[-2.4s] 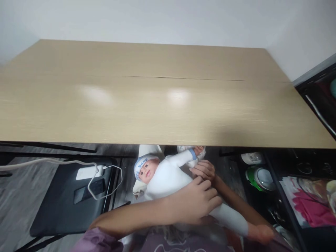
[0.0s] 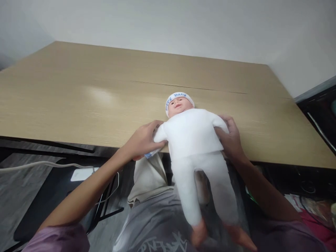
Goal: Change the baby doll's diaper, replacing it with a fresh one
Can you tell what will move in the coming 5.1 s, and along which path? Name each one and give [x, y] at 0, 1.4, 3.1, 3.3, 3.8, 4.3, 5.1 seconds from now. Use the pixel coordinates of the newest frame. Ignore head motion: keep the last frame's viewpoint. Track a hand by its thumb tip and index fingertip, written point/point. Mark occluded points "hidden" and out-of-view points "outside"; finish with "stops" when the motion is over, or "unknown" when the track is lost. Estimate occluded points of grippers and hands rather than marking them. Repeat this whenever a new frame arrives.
baby doll in white outfit: [195, 143] [183, 103] [181, 78] stops
white disposable diaper: [193, 168] [193, 168] [193, 168] [193, 168] [193, 168] [193, 168] [192, 180]
left hand: [165, 142]/[164, 126] [163, 101]/[153, 96] [154, 80]/[152, 73] [153, 79]/[152, 73] [143, 71]/[143, 73] [151, 86]/[150, 83] [188, 169]/[183, 167]
right hand: [213, 126]/[216, 119] [202, 103]/[209, 102] [205, 84]/[206, 78] [204, 85]/[205, 79] [220, 75]/[217, 77] [211, 89]/[211, 91] [199, 170]/[200, 167]

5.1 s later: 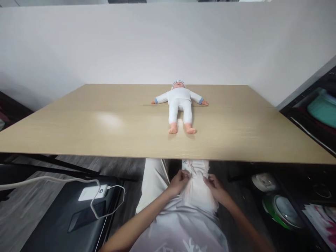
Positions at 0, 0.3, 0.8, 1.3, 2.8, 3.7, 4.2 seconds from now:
baby doll in white outfit: [180, 99] [180, 99] [180, 99] [180, 99] [179, 98] [178, 91] [174, 90]
white disposable diaper: [197, 185] [200, 192] [189, 171] [188, 175] [185, 156] [179, 135] [180, 120]
left hand: [193, 175]/[188, 176] [199, 181]/[194, 180] [186, 173]/[180, 165] [182, 174]/[178, 171] [181, 125]/[189, 125] [187, 94]/[187, 88] [185, 87]/[185, 80]
right hand: [204, 177]/[205, 176] [203, 182]/[200, 176] [192, 174]/[190, 164] [205, 154]/[203, 153] [177, 150]/[173, 138] [171, 118]/[169, 114] [173, 104]/[174, 104]

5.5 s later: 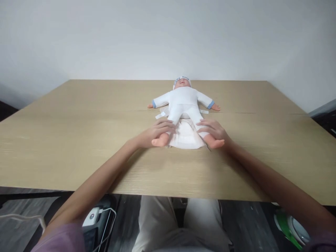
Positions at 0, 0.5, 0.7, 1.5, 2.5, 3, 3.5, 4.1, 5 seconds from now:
baby doll in white outfit: [183, 105] [183, 104] [183, 104] [183, 104] [183, 104] [183, 104] [183, 107] [184, 116] [184, 116]
white disposable diaper: [185, 131] [185, 131] [185, 131] [185, 131] [186, 128] [183, 109] [182, 116] [183, 125] [185, 126]
left hand: [170, 144]/[177, 134] [166, 143]/[175, 136] [166, 144]/[176, 136] [166, 140]/[177, 138] [173, 129]/[175, 134] [176, 90]/[177, 94] [175, 99]/[176, 107] [178, 105]/[177, 104] [201, 125]/[197, 115]
right hand: [206, 132]/[197, 133] [205, 136]/[197, 136] [205, 137]/[197, 136] [206, 137]/[196, 136] [202, 135]/[196, 133] [192, 95]/[193, 101] [190, 103]/[189, 107] [206, 125]/[207, 124] [209, 119]/[211, 127]

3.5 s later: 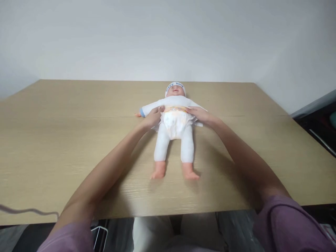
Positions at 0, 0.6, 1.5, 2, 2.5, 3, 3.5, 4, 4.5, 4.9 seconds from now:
baby doll in white outfit: [175, 113] [176, 123] stops
white disposable diaper: [175, 122] [176, 133] [178, 134] [176, 136] [178, 136] [176, 137] stops
left hand: [167, 105]/[167, 112] [170, 113]/[169, 111] [194, 132]/[191, 122] [189, 130]/[189, 119] [189, 129]/[189, 118] [164, 131]/[169, 124] [155, 133]/[153, 134] [149, 130]/[146, 136] [162, 112]/[163, 121] [164, 120]/[161, 122]
right hand: [182, 109]/[182, 113] [199, 131]/[200, 130] [202, 126]/[205, 133] [185, 119]/[190, 123] [188, 136]/[183, 121] [190, 136]/[184, 122] [168, 122]/[168, 125] [160, 130]/[163, 124] [164, 121]/[160, 115] [166, 121]/[161, 116]

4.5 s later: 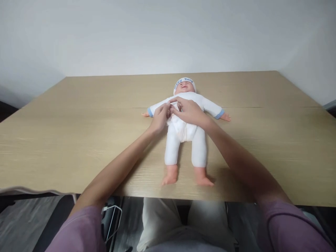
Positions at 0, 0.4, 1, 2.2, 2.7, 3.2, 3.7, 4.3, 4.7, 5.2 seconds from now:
left hand: [171, 101]/[172, 111] [174, 110]/[170, 112] [169, 121]/[169, 121] [186, 142]/[174, 144] [186, 140]/[177, 143] [183, 140]/[180, 140] [183, 139]/[180, 138] [181, 137]/[179, 138] stops
right hand: [174, 111]/[169, 105] [175, 110]/[171, 105] [180, 129]/[179, 127] [192, 143]/[192, 142] [193, 142]/[193, 139] [192, 147]/[190, 138] [192, 146]/[189, 137] [193, 146]/[188, 137] [191, 146]/[187, 137] [190, 147]/[188, 137]

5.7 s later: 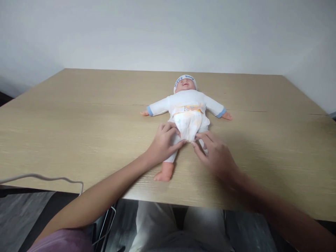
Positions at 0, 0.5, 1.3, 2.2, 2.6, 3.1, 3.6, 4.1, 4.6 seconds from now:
left hand: [186, 141]/[181, 137] [186, 139]/[182, 139] [183, 136]/[172, 137] [183, 136]/[180, 133] [180, 131]/[178, 130] [178, 130]/[178, 131] [177, 127]/[176, 131] [176, 123]/[169, 134] [175, 128]/[175, 131]
right hand: [194, 144]/[194, 140] [190, 146]/[191, 138] [198, 141]/[202, 138] [196, 142]/[197, 139] [193, 140]/[195, 138] [198, 136]/[200, 137] [196, 138]/[198, 143] [197, 137]/[199, 139] [203, 141]/[203, 136]

